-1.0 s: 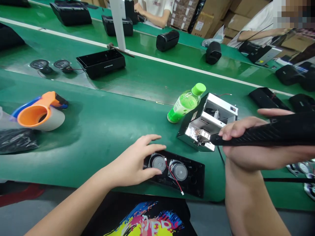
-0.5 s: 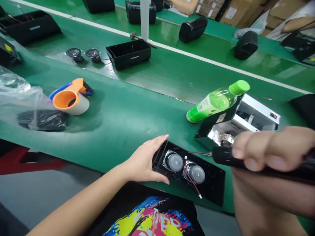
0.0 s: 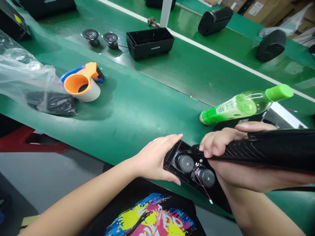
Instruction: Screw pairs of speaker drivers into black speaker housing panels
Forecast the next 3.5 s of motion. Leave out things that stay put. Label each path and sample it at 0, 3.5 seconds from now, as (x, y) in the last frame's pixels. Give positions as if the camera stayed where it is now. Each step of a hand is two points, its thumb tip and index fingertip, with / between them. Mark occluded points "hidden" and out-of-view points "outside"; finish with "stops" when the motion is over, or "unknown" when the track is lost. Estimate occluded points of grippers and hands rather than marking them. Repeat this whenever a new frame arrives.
black electric screwdriver: (266, 149) (231, 202)
black speaker housing with two drivers: (196, 174) (188, 166)
right hand: outside/(246, 126) (247, 201)/(241, 187)

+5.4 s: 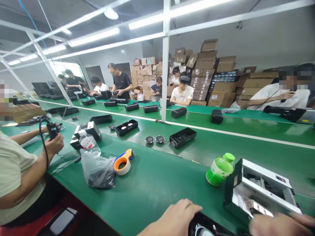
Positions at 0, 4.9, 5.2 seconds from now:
black speaker housing with two drivers: (211, 229) (167, 134) (167, 134)
round speaker driver with red wire: (150, 140) (157, 169) (149, 189)
left hand: outside/(201, 209) (158, 171)/(156, 166) (152, 193)/(149, 184)

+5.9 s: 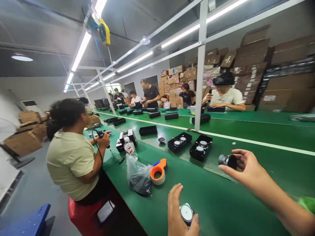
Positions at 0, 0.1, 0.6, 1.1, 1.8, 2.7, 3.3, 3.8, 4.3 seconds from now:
round speaker driver with red wire: (187, 213) (187, 213) (187, 213) (187, 213) outside outside outside outside outside
round speaker driver with red wire: (228, 161) (228, 177) outside outside outside outside outside outside outside
left hand: (196, 218)/(183, 189) (206, 228)/(189, 189) (241, 233)/outside (201, 225)/(198, 198) outside outside outside outside outside
right hand: (222, 163)/(233, 153) (225, 181)/(237, 159) outside outside outside outside outside outside outside

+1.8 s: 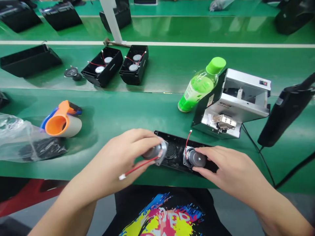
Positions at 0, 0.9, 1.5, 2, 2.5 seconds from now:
round speaker driver with red wire: (156, 151) (170, 152) stops
left hand: (151, 156)/(161, 143) (171, 148)/(172, 150) (167, 152)/(173, 146) (165, 152)/(173, 147) (165, 154)/(176, 146)
right hand: (198, 165)/(198, 153) (195, 163)/(192, 151) stops

